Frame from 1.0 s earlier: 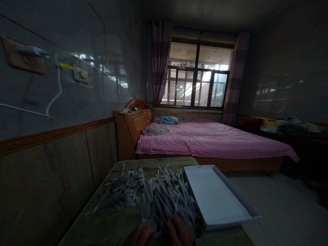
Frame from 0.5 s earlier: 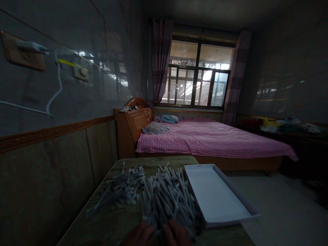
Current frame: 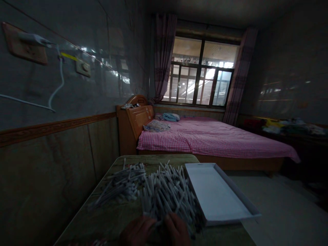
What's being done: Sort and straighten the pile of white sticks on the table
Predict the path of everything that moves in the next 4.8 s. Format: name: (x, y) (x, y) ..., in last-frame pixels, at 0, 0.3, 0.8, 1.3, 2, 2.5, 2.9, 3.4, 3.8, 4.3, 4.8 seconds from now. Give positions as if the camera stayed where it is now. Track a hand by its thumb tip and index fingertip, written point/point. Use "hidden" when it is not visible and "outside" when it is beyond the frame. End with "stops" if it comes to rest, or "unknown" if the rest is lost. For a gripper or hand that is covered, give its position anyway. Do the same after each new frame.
white stick: (158, 223) (157, 221) (153, 213) (153, 213) (153, 214) (153, 213) (153, 213) (153, 213) (154, 214) (154, 215) hidden
right hand: (165, 217)/(163, 222) (162, 214)/(165, 225) (159, 210)/(156, 213) (160, 211)/(156, 209) (160, 213)/(156, 215) (159, 213)/(155, 210) (159, 212)/(155, 210) (160, 212)/(157, 213) unknown

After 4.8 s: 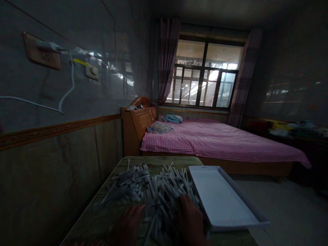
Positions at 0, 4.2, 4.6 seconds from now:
left hand: (134, 213)/(144, 207) (155, 225)/(153, 205) (152, 216)/(151, 200)

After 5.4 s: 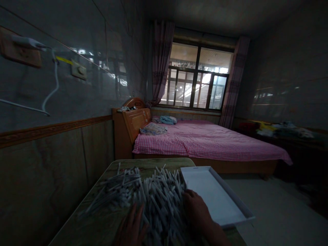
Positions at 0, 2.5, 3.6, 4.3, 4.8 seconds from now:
left hand: (142, 222)/(142, 207) (114, 215)/(121, 211) (135, 214)/(135, 214) (135, 213)/(132, 214) (136, 212)/(132, 213)
right hand: (189, 201)/(181, 196) (154, 223)/(152, 210) (159, 217)/(159, 223) (156, 219)/(154, 219) (159, 216)/(155, 216)

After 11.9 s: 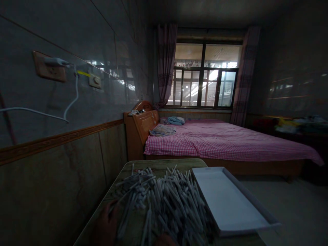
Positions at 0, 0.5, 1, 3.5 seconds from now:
white stick: hidden hidden (157, 213) (155, 222)

